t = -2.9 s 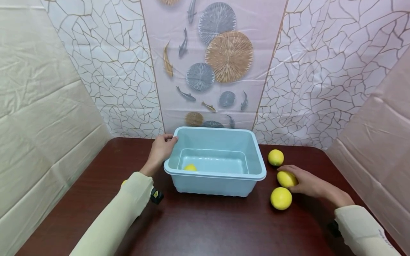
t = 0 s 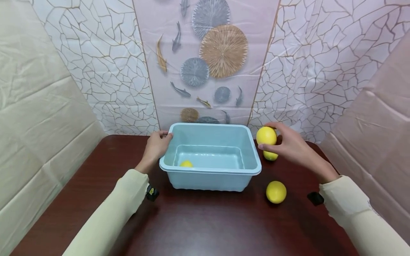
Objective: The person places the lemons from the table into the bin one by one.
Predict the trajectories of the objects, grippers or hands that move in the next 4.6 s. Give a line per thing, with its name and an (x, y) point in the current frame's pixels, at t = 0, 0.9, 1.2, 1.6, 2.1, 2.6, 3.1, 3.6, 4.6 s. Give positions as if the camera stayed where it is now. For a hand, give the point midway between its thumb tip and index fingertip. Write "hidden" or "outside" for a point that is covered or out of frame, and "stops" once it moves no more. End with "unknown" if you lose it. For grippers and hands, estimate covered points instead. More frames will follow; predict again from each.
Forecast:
yellow lemon: (267, 137) (250, 137) (245, 138) (239, 138) (229, 143) (228, 149) (228, 154) (228, 158) (229, 158)
right hand: (265, 136) (249, 138) (245, 138) (239, 139) (230, 144) (230, 149) (230, 156) stops

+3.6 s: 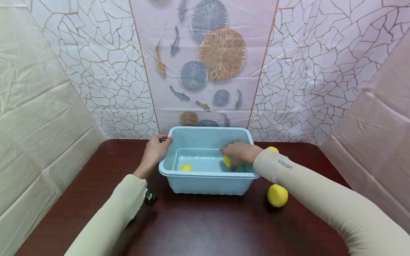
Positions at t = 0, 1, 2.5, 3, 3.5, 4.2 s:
right hand: (230, 160) (230, 157) (240, 150) (247, 145) (251, 140) (255, 139)

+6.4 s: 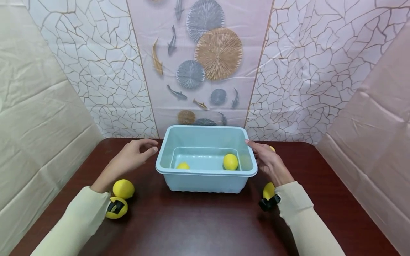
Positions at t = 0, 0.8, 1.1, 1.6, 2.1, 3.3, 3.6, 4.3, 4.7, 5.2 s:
yellow lemon: (124, 189) (124, 189) (124, 189) (124, 190) (126, 189) (128, 182) (129, 175) (131, 162) (132, 156) (136, 149)
left hand: (163, 147) (144, 171) (139, 181) (135, 187) (136, 188) (140, 182) (141, 175) (142, 160) (143, 154) (147, 147)

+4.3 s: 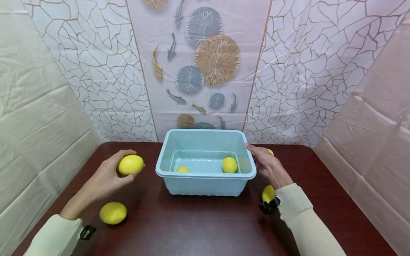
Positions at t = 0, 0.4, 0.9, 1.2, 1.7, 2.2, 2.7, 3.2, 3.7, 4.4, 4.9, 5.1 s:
yellow lemon: (131, 165) (132, 159) (136, 152) (139, 150) (149, 145) (159, 136) (169, 134) (175, 136) (181, 136) (186, 148) (185, 154) (183, 155)
left hand: (142, 163) (143, 157) (147, 150) (148, 148) (157, 146) (165, 137) (175, 134) (182, 137) (187, 136) (192, 149) (189, 155) (187, 156)

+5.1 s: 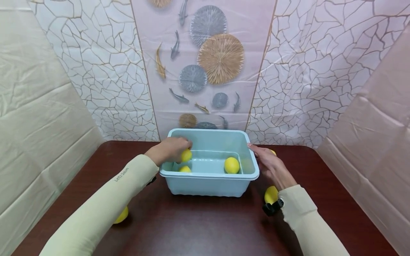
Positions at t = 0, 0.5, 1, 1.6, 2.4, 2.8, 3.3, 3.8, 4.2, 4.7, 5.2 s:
left hand: (189, 156) (191, 160) (190, 160) (193, 160) (189, 137) (176, 134) (170, 143) (173, 144) stops
right hand: (248, 147) (250, 147) (250, 147) (249, 147) (249, 146) (250, 146) (250, 146) (250, 147) (250, 146) (250, 146) (256, 150)

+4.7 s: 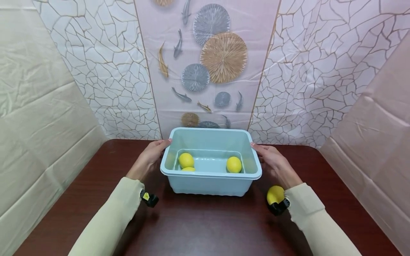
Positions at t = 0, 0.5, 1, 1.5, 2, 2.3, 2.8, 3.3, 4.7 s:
right hand: (253, 146) (259, 149) (265, 156) (266, 167) (268, 181) (268, 190) (268, 194) (273, 198) (276, 190)

